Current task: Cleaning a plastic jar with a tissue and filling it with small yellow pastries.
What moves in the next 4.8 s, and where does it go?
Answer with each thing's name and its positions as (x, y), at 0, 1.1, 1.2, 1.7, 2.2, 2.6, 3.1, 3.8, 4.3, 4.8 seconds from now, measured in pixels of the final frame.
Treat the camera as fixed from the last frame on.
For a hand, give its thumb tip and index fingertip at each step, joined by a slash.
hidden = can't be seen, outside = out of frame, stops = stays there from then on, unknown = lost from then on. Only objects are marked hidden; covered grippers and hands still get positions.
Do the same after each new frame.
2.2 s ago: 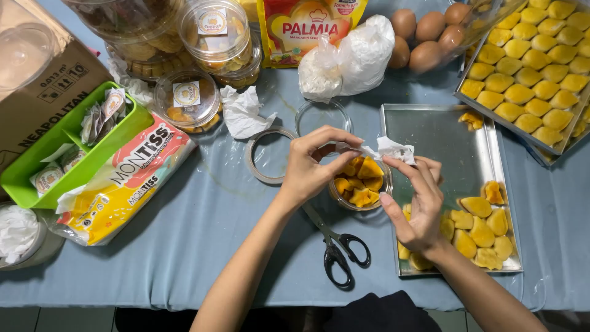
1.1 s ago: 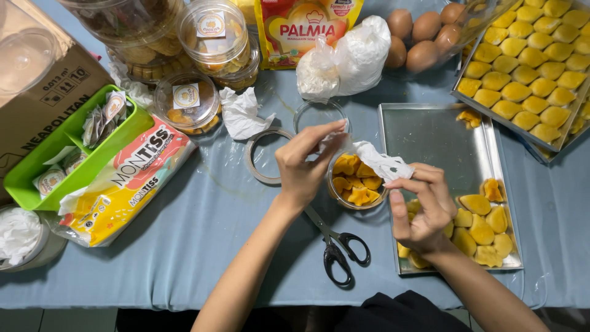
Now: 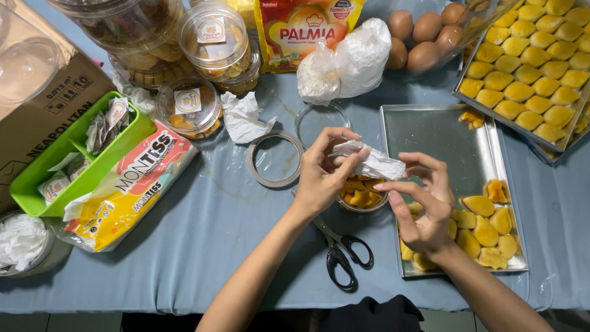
white tissue: (372, 161) (391, 163) (393, 161) (390, 166) (388, 164) (353, 139) (355, 158) (368, 168) (348, 146) (343, 142)
clear plastic jar of yellow pastries: (361, 185) (361, 185) (361, 185) (361, 185) (361, 185) (361, 185) (361, 185) (366, 199) (361, 175) (359, 169)
left hand: (363, 154)/(356, 137) (370, 174)/(369, 175) (370, 173)/(373, 172) (362, 162)/(367, 159) (364, 158)/(359, 135) (347, 142)/(339, 124) (366, 166)/(364, 138) (360, 174)/(362, 168) (343, 153)/(343, 148) (339, 150)/(339, 143)
right hand: (394, 191)/(381, 186) (418, 171)/(419, 166) (419, 170)/(418, 165) (420, 170)/(420, 168) (419, 171)/(420, 170) (411, 175)/(421, 167) (395, 171)/(398, 168) (383, 172)/(382, 158) (389, 171)/(401, 144) (385, 171)/(407, 140)

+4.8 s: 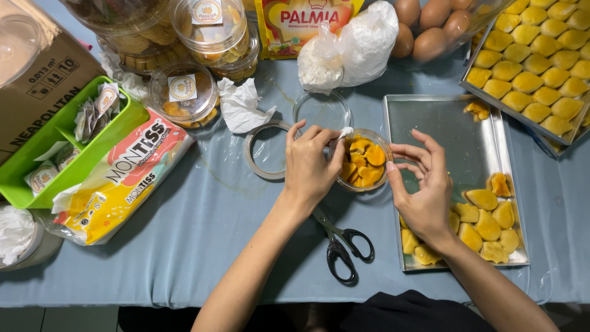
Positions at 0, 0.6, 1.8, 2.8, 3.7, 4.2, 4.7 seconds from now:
white tissue: (346, 133) (353, 138) (352, 140) (371, 160) (349, 136) (349, 136) (368, 158)
clear plastic jar of yellow pastries: (362, 161) (365, 168) (360, 172) (367, 195) (362, 167) (363, 168) (366, 190)
left hand: (341, 141)/(341, 135) (347, 145)/(346, 141) (345, 147)/(344, 144) (360, 166)/(364, 161) (344, 145)/(343, 140) (342, 146)/(344, 140) (356, 163)/(360, 157)
right hand: (389, 164)/(413, 132) (391, 165)/(411, 133) (383, 168)/(399, 135) (386, 170)/(386, 141) (381, 172)/(393, 136) (378, 173)/(392, 132) (388, 169)/(385, 136)

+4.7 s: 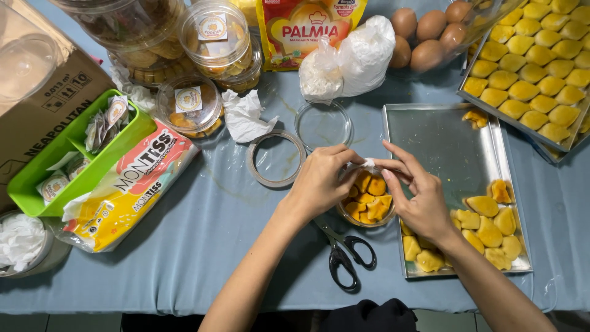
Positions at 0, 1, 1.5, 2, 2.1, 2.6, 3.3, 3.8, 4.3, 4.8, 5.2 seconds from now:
white tissue: (368, 164) (369, 161) (352, 144) (347, 139) (349, 140) (364, 152) (375, 167) (341, 141) (371, 164) (347, 144) (369, 159)
clear plastic jar of yellow pastries: (366, 196) (366, 195) (362, 177) (362, 169) (363, 170) (370, 187) (371, 199) (364, 164) (370, 196) (366, 170) (372, 193)
left hand: (356, 170)/(360, 164) (355, 170)/(362, 162) (343, 155)/(346, 149) (339, 150)/(341, 145) (340, 152)/(343, 147) (353, 163)/(359, 157) (364, 171)/(368, 165) (336, 152)/(334, 147) (359, 170)/(362, 165) (342, 155)/(340, 151) (359, 169)/(360, 163)
right hand: (387, 175)/(384, 143) (388, 174)/(384, 143) (390, 172)/(392, 142) (383, 175)/(394, 142) (384, 174)/(394, 142) (387, 172)/(394, 140) (388, 171)/(394, 141) (385, 171)/(400, 142) (390, 170)/(383, 150) (387, 170)/(400, 142) (391, 166)/(387, 147)

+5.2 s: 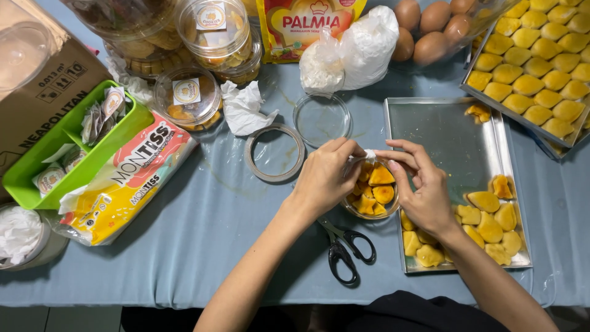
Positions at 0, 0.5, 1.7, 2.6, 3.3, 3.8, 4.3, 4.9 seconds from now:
white tissue: (370, 154) (353, 142) (343, 141) (351, 146) (360, 150) (342, 137) (368, 152) (369, 152)
clear plastic jar of yellow pastries: (372, 188) (370, 169) (366, 163) (372, 169) (373, 180) (366, 157) (371, 186) (370, 185)
left hand: (359, 164)/(360, 158) (347, 153)/(346, 149) (339, 152)/(336, 144) (347, 155)/(344, 148) (354, 158)/(353, 151) (340, 145)/(336, 142) (358, 160)/(362, 156) (360, 158)/(361, 155)
right hand: (392, 161)/(387, 142) (397, 163)/(405, 133) (386, 168)/(410, 131) (399, 166)/(406, 132) (397, 166)/(403, 130) (385, 169)/(406, 133) (391, 165)/(394, 139) (385, 168)/(393, 137)

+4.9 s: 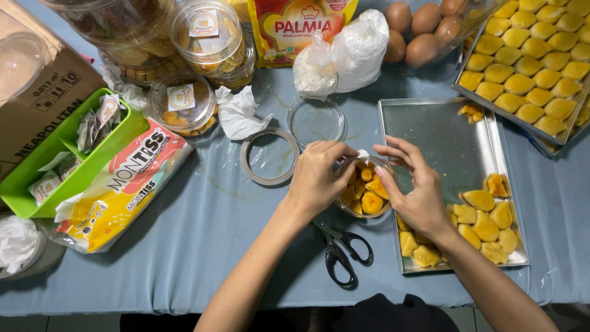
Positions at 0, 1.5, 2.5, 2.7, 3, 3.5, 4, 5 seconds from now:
white tissue: (362, 155) (335, 142) (359, 152) (366, 159) (340, 142) (355, 150) (351, 151) (361, 156)
clear plastic jar of yellow pastries: (364, 188) (358, 164) (366, 184) (367, 193) (363, 165) (366, 181) (365, 179) (364, 190)
left hand: (354, 161)/(354, 158) (334, 149)/(329, 146) (353, 161)/(351, 155) (358, 168)/(356, 162) (338, 151)/(334, 148) (347, 157)/(348, 152) (346, 158)/(343, 154) (351, 165)/(351, 159)
right hand: (378, 170)/(386, 140) (381, 168)/(388, 138) (390, 167)/(386, 140) (385, 169)/(380, 145) (380, 169)/(393, 137) (381, 168)/(398, 132) (390, 166)/(395, 133) (377, 171)/(388, 138)

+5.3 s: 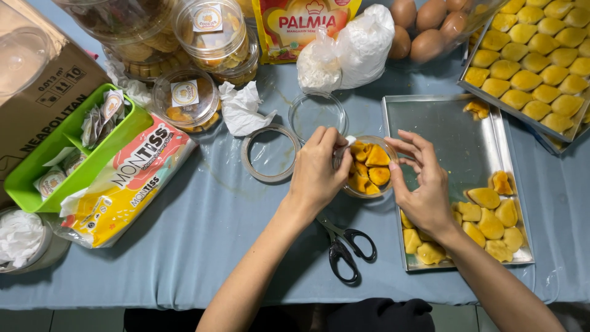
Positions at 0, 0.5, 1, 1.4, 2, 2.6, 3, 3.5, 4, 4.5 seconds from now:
white tissue: (349, 140) (345, 138) (360, 148) (369, 156) (365, 153) (374, 153) (383, 166) (391, 162) stops
clear plastic jar of yellow pastries: (369, 167) (367, 164) (371, 181) (370, 191) (370, 187) stops
clear round plastic lid: (319, 118) (319, 118) (319, 118) (319, 118) (319, 118) (319, 118) (319, 118) (319, 118) (345, 121) (328, 134)
left hand: (345, 150)/(342, 146) (342, 148)/(337, 146) (353, 158)/(352, 154) (359, 164)/(359, 159) (356, 159)/(353, 160) (366, 145)/(370, 144) (379, 158)/(380, 153) (336, 147)/(311, 134) (355, 157)/(311, 125) (287, 118)/(326, 84)
right hand: (392, 164)/(400, 132) (383, 167)/(397, 133) (380, 170)/(391, 134) (388, 166)/(389, 133) (394, 164)/(391, 138) (383, 168)/(394, 147) (385, 178)/(391, 156) (390, 166)/(400, 153) (393, 166)/(403, 154) (396, 167)/(403, 153)

